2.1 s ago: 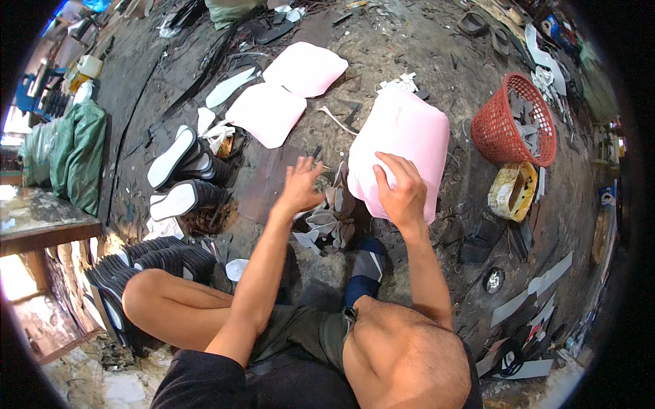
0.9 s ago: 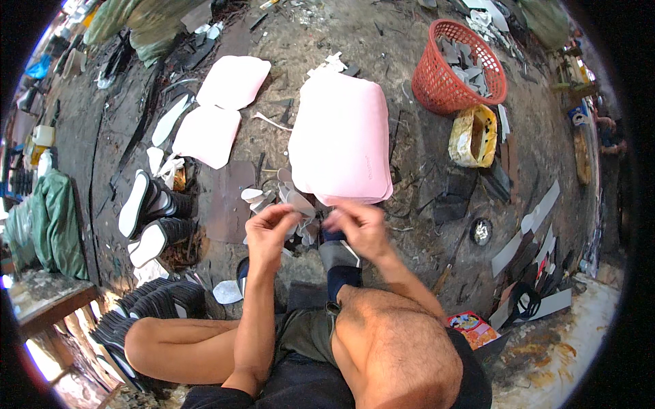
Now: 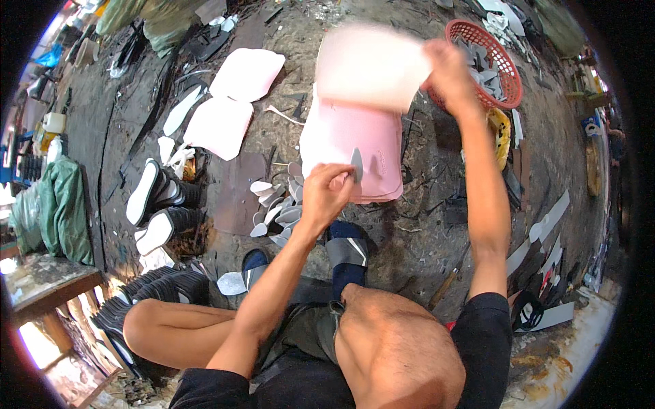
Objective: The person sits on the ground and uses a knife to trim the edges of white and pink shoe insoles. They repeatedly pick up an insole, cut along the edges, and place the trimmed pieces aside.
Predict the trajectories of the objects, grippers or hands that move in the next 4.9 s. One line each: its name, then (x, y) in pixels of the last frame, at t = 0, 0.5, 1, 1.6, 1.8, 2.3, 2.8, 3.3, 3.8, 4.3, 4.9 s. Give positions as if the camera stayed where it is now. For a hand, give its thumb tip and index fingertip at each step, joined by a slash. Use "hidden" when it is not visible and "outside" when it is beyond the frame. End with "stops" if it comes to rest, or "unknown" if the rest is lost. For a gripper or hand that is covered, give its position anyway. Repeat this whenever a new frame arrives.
pink foam sheet: (370, 67) (332, 122) (329, 116) (331, 115) (328, 125) (344, 121) (347, 131) (347, 131) (347, 131) (337, 107) (337, 118)
gray teardrop-shaped piece: (356, 166) hidden hidden (349, 169) (338, 169) (312, 170) (289, 171) (280, 163) stops
gray teardrop-shaped piece: hidden hidden hidden hidden hidden hidden hidden (222, 182) (325, 205) hidden hidden
left hand: (350, 182)/(353, 170) (341, 189)/(344, 170) (341, 183)/(347, 164) (347, 191)/(347, 178) (349, 197)/(346, 186) (325, 178)/(336, 157) (291, 173)/(278, 167) (231, 187)/(220, 177) (325, 213)/(320, 208) (354, 181)/(353, 170) (353, 180)/(355, 168)
right hand: (423, 55)/(417, 58) (360, 181)/(355, 169) (367, 161)/(366, 152) (360, 157)/(358, 150) (362, 177)/(359, 171) (385, 155)/(396, 103) (385, 152)/(414, 129) (298, 218)/(298, 189) (372, 184)/(371, 170) (371, 163)/(370, 151) (375, 168)/(373, 157)

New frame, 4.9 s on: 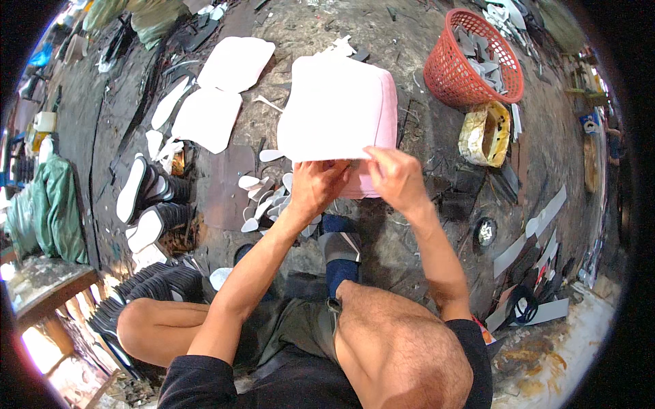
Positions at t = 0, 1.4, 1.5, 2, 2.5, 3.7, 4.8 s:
pink foam sheet: (331, 108) (326, 143) (332, 141) (286, 153) (188, 128) (203, 122) (203, 122)
pink foam sheet: hidden hidden hidden (339, 120) (339, 120) (339, 120) (358, 85)
gray teardrop-shaped piece: (270, 155) (270, 155) (270, 155) (270, 155) (270, 155) (324, 189) (351, 159)
left hand: (347, 173)/(350, 161) (305, 185)/(293, 168) (304, 187)/(297, 172) (265, 147)/(262, 129) (194, 139)/(186, 143) (312, 192)/(309, 182) (342, 179)/(346, 167)
right hand: (370, 161)/(368, 150) (352, 167)/(347, 152) (354, 170)/(343, 154) (368, 172)/(373, 141) (347, 187)/(343, 172) (335, 195)/(338, 182) (394, 133)/(395, 124)

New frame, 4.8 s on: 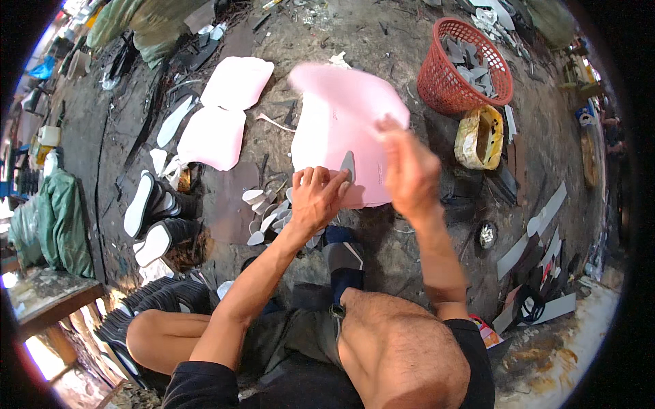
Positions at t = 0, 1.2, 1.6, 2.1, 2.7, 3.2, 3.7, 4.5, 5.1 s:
pink foam sheet: (353, 97) hidden (329, 131) (333, 122) (331, 129) (340, 140) (325, 153) (210, 136) (210, 136)
left hand: (341, 187)/(344, 175) (343, 182)/(348, 166) (330, 189)/(332, 169) (334, 185)/(337, 171) (343, 199)/(337, 188) (327, 169)/(304, 151) (304, 172)/(286, 144) (301, 214)/(291, 205) (257, 215)/(250, 209)
right hand: (385, 139)/(385, 132) outside (349, 185)/(346, 173) (356, 175)/(352, 164) (353, 187)/(352, 183) (372, 164)/(368, 149) (381, 172)/(431, 135) (346, 186)/(349, 170) (298, 219)/(293, 208)

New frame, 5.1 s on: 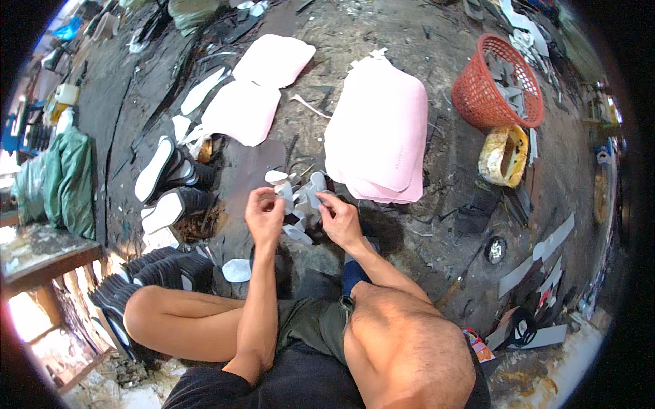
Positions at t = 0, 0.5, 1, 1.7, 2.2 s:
gray teardrop-shaped piece: (286, 196) (364, 185) hidden hidden hidden
left hand: (280, 198)/(275, 191) (358, 196)/(357, 185) (369, 184)/(374, 170) (369, 187)/(372, 172) (372, 191)/(364, 182)
right hand: (322, 209)/(318, 197) (399, 176)/(400, 165) (380, 180)/(381, 166) (392, 180)/(390, 163) (394, 184)/(390, 176)

